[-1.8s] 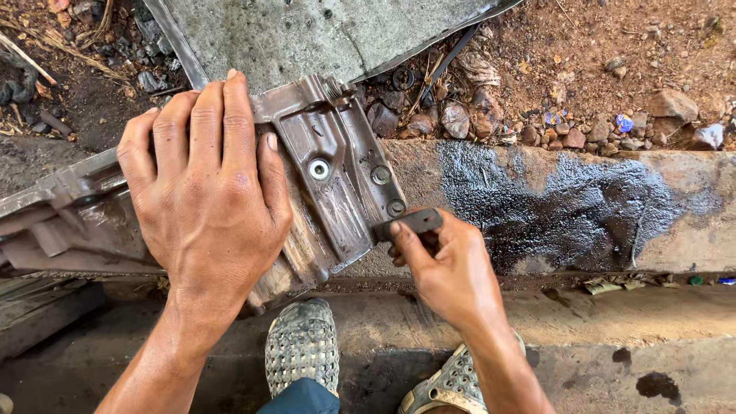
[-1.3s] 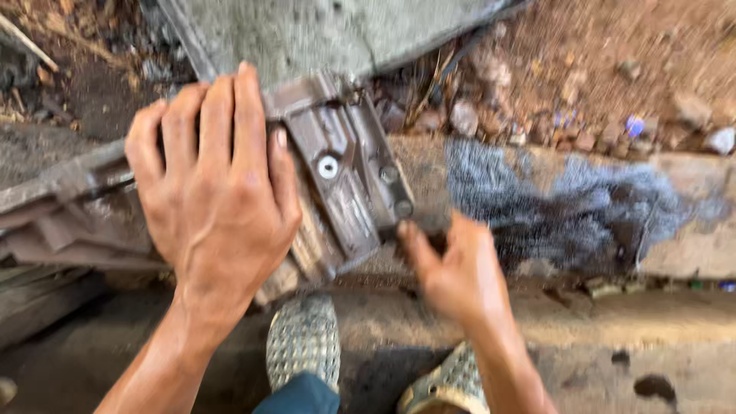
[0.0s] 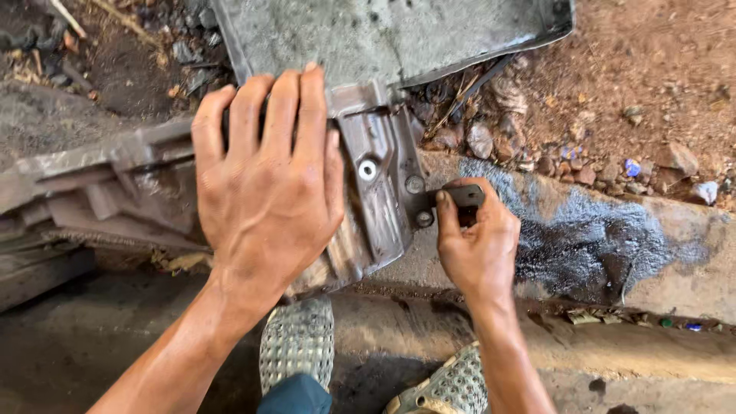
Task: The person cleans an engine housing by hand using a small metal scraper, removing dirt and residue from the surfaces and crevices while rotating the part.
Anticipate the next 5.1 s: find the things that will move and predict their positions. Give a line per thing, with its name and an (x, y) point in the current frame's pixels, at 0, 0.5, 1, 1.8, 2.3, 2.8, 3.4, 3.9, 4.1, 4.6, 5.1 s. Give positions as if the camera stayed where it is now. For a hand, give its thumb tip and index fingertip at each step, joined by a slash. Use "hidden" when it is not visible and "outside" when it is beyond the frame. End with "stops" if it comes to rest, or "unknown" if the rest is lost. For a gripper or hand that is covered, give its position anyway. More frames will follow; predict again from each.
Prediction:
metal engine housing: (253, 189) (247, 192) (247, 192) (237, 196) (232, 200) (235, 200) (234, 200) (228, 200) (228, 204) (233, 202) (230, 207)
small flat metal scraper: (458, 197) (450, 200) (433, 198) (426, 172) (439, 146) (446, 167) (443, 185) (438, 181) (434, 168) (429, 139) (437, 181)
left hand: (330, 132)/(307, 70) (329, 129)/(302, 71) (325, 129)/(296, 75) (317, 138)/(292, 74) (315, 138)/(291, 75) (314, 134)/(289, 81) (317, 140)/(287, 83) (308, 145)/(287, 77) (307, 150)/(286, 82) (306, 155)/(295, 88) (302, 155)/(295, 86)
right hand: (441, 193)/(448, 191) (431, 201)/(428, 198) (427, 194)/(430, 195) (414, 173)/(414, 171) (421, 154)/(421, 158) (432, 163)/(450, 156) (431, 170)/(437, 185) (429, 163)/(429, 173) (424, 144)/(427, 153) (418, 132)/(424, 149) (422, 153)/(428, 162)

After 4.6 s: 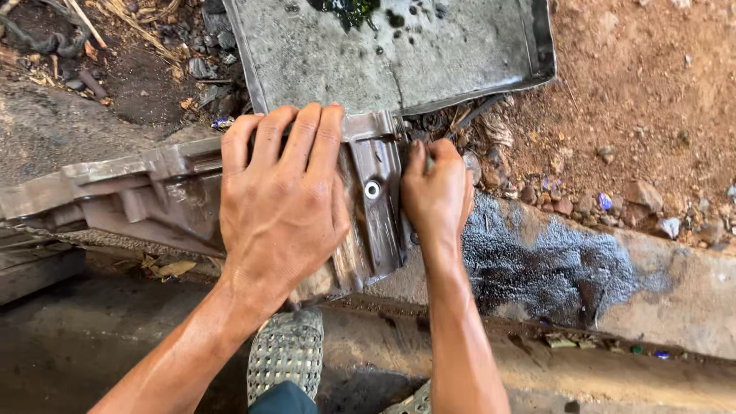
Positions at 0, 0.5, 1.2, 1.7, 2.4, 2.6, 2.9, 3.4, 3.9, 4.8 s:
metal engine housing: (260, 205) (259, 209) (263, 202) (269, 200) (274, 194) (280, 198) (299, 191) stops
small flat metal scraper: (427, 161) (432, 200) (432, 208) (415, 203) (411, 179) (411, 165) (402, 162) (426, 168) (413, 150) (423, 183)
left hand: (330, 167)/(329, 107) (327, 166)/(330, 105) (325, 154)/(329, 103) (330, 158)/(334, 102) (328, 155)/(332, 97) (329, 153)/(335, 92) (329, 153)/(341, 94) (335, 156)/(343, 96) (334, 155)/(340, 97) (332, 151)/(336, 95)
right hand: (418, 154)/(422, 170) (420, 174)/(424, 182) (420, 208)/(432, 182) (417, 201)/(421, 172) (413, 179)/(420, 154) (411, 171)/(419, 141) (401, 174)/(406, 161) (417, 179)/(416, 165) (400, 159)/(409, 158) (410, 183)/(418, 176)

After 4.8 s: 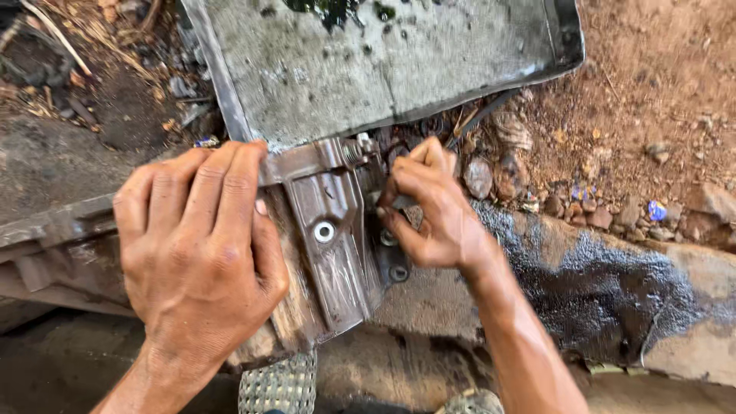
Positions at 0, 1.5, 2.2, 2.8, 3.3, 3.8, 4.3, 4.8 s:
metal engine housing: (212, 255) (239, 238) (222, 254) (206, 252) (196, 261) (182, 264) (175, 255) (172, 258)
small flat metal scraper: (405, 210) (383, 217) (368, 167) (381, 212) (380, 213) (343, 202) (380, 238) (379, 249)
left hand: (255, 202)/(249, 142) (257, 198)/(248, 133) (264, 207)/(251, 140) (265, 207)/(252, 139) (262, 206)/(244, 140) (263, 207)/(246, 142) (256, 198)/(236, 133) (255, 198)/(234, 137)
right hand: (392, 210)/(398, 202) (377, 223)/(379, 203) (373, 183)/(369, 171) (365, 201)/(366, 197) (368, 202)/(367, 193) (341, 204)/(349, 192) (368, 231)/(372, 235) (366, 238)/(369, 230)

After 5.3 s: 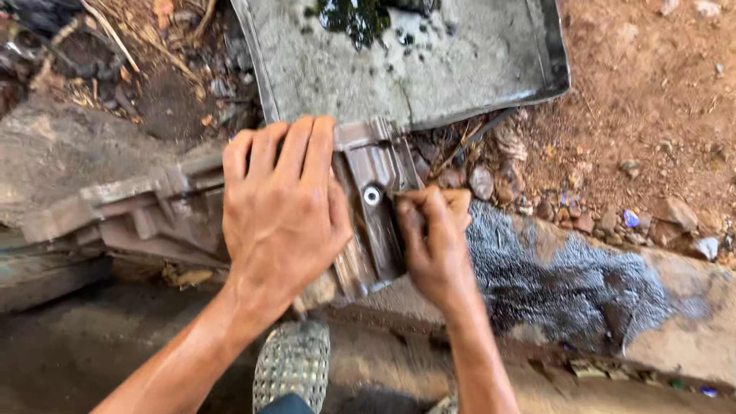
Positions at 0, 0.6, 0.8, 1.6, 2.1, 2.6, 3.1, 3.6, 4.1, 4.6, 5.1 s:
small flat metal scraper: (408, 209) (410, 238) (411, 240) (416, 223) (423, 196) (427, 172) (417, 217) (397, 222) (402, 243) (401, 235) (382, 248)
left hand: (330, 169)/(325, 114) (325, 174)/(319, 111) (322, 172)/(313, 110) (322, 180)/(308, 117) (321, 182)/(307, 119) (321, 187)/(309, 122) (317, 178)/(304, 116) (317, 183)/(308, 122) (317, 185)/(305, 124) (317, 184)/(306, 128) (309, 173)/(296, 125)
right hand: (403, 215)/(405, 206) (402, 230)/(407, 216) (405, 230)/(405, 219) (407, 220)/(414, 225) (414, 160)/(421, 173) (413, 150)/(420, 167) (406, 211)/(401, 232) (389, 215)/(384, 235) (390, 213)/(393, 233) (385, 203)/(391, 229) (368, 231)/(377, 250)

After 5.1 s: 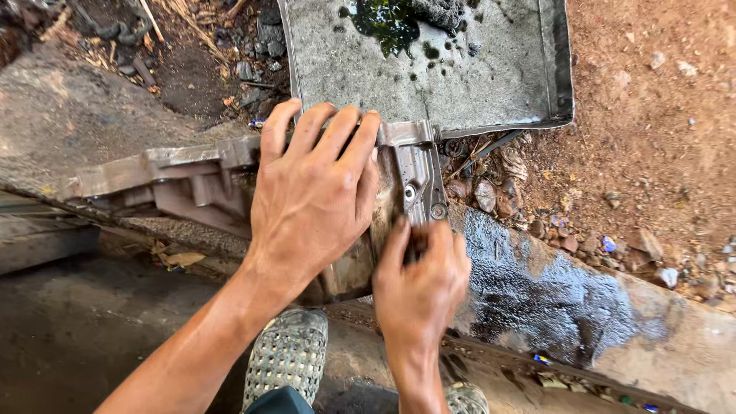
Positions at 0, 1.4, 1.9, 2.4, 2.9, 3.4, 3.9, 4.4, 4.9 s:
metal engine housing: (299, 205) (293, 204) (288, 177) (288, 177) (288, 177) (312, 182) (303, 180) (299, 185) (302, 189)
small flat metal scraper: (414, 241) (424, 233) (481, 249) (509, 262) (494, 249) (458, 248) (464, 246) (465, 257) (464, 261)
left hand: (371, 159)/(368, 111) (357, 164)/(357, 118) (478, 311)/(507, 257) (484, 234)/(483, 223) (490, 153)/(513, 74) (469, 132)/(440, 113) (461, 129)/(433, 112) (457, 132)/(429, 115) (465, 135)/(439, 117)
right hand: (403, 224)/(409, 243) (414, 214)/(416, 233) (488, 263)/(478, 249) (523, 274)/(521, 261) (493, 254)/(483, 239) (459, 253)/(455, 251) (460, 256)/(452, 253) (461, 259)/(461, 259) (453, 272)/(449, 274)

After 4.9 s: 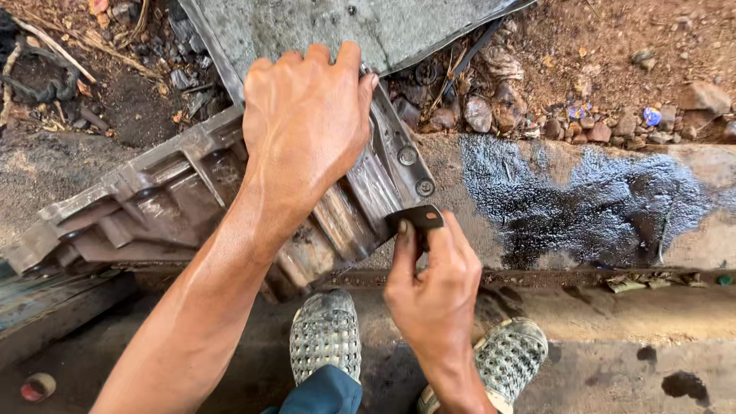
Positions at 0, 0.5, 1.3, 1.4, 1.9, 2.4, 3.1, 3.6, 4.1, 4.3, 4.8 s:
metal engine housing: (253, 193) (254, 195) (249, 190) (250, 191) (253, 200) (254, 199) (250, 206) (273, 220) (342, 234) (344, 253) outside
small flat metal scraper: (414, 219) (427, 220) (392, 241) (389, 237) (349, 258) (359, 275) (372, 200) (413, 170) (589, 170) outside hidden
left hand: (372, 80)/(340, 71) (366, 81)/(337, 65) (315, 84)/(294, 84) (317, 88)/(294, 84) (314, 86)/(293, 86) (304, 84)/(295, 92) (300, 101)/(278, 111) (357, 104)/(294, 132) (228, 283)/(207, 284) (137, 363)/(165, 334) outside
right hand: (403, 234)/(402, 237) (416, 232)/(416, 233) (380, 246)/(378, 242) (385, 246)/(385, 245) (356, 266)/(347, 250) (374, 278)/(348, 250) (366, 197)/(358, 185) (424, 168)/(420, 175) (572, 174)/(544, 171) (689, 203)/(626, 192) unknown

